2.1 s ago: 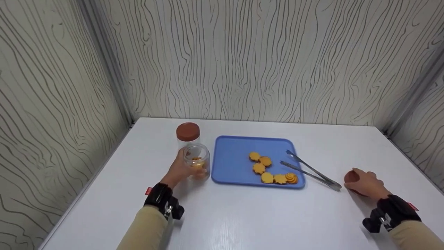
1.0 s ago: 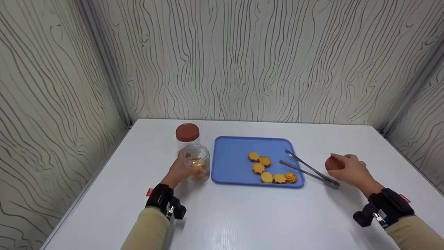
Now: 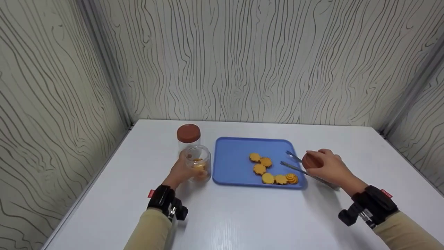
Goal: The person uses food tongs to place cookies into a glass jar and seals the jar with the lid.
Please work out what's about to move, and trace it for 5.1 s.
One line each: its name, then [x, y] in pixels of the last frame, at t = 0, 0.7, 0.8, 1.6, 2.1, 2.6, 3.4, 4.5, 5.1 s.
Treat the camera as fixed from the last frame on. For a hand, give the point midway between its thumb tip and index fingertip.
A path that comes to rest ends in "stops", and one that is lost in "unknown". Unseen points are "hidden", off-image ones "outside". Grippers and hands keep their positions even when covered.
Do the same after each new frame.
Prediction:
brown jar lid: [313, 162] [297, 159] [293, 158] [272, 156] [261, 157] [253, 158] [234, 159] [214, 157] [204, 154]
right hand: [313, 167] [296, 164] [293, 164] [272, 163] [262, 163] [253, 163] [235, 165] [214, 166] [202, 163]

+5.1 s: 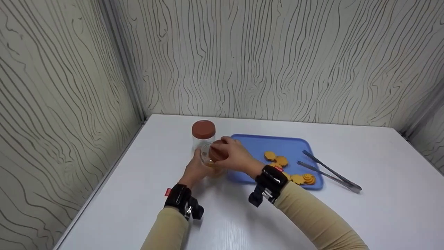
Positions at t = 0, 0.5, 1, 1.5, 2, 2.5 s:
brown jar lid: [220, 151] [213, 149] stops
right hand: [218, 161] [212, 159] [208, 160] [206, 153] [209, 156] [209, 153]

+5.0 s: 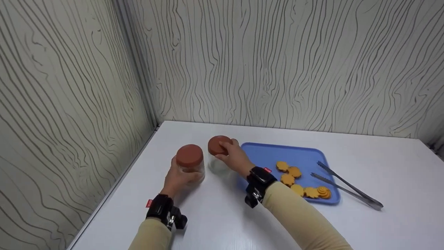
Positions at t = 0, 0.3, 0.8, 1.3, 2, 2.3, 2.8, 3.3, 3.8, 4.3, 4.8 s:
clear jar with cookies: [191, 167] [190, 162] [191, 155] stops
brown jar lid: [189, 155] [188, 149] [188, 143] stops
empty clear jar: [221, 159] [223, 164] [224, 170] [224, 170] [223, 173] stops
brown jar lid: [220, 145] [222, 151] [223, 156] [224, 156] [223, 160] stops
left hand: [196, 170] [194, 165] [194, 158] [190, 164] [225, 174] [229, 170] stops
right hand: [223, 154] [226, 161] [228, 166] [228, 166] [228, 171] [225, 171] [221, 168] [219, 167] [217, 172] [215, 173] [213, 165]

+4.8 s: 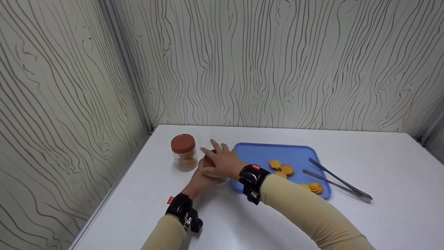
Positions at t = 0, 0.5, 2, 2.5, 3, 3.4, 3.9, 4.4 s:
brown jar lid: [215, 161] [215, 161] [232, 151] [251, 149] [266, 150] [280, 149] [293, 150] [307, 151]
right hand: [207, 166] [212, 168] [232, 158] [251, 155] [266, 155] [281, 155] [293, 157] [307, 157]

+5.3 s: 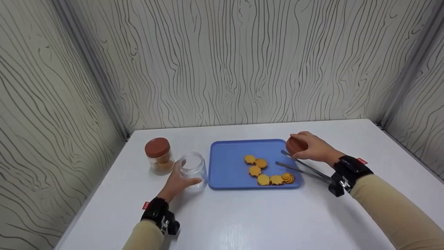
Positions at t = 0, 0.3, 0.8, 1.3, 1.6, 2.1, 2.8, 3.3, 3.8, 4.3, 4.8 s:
brown jar lid: [297, 145] [302, 146] [310, 149] [313, 152] [315, 155] [316, 159] stops
right hand: [297, 152] [303, 153] [310, 154] [313, 156] [315, 159] [315, 164] [312, 162] [308, 172] [306, 173] [308, 177] [309, 175]

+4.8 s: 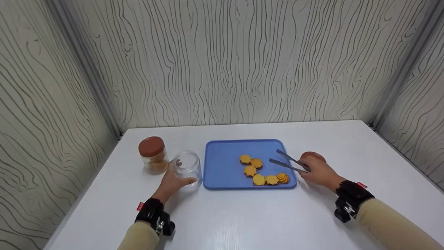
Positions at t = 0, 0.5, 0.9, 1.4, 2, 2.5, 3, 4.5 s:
metal food tongs: [302, 168] [294, 168] [287, 170] [283, 170] [286, 164] [286, 162] [282, 158] [264, 152]
yellow flower-shaped cookie: [256, 163] [256, 163] [256, 163] [257, 163] [259, 156] [260, 152] [256, 148] [237, 142]
right hand: [304, 175] [296, 174] [290, 177] [284, 177] [288, 172] [289, 170] [286, 165] [266, 159]

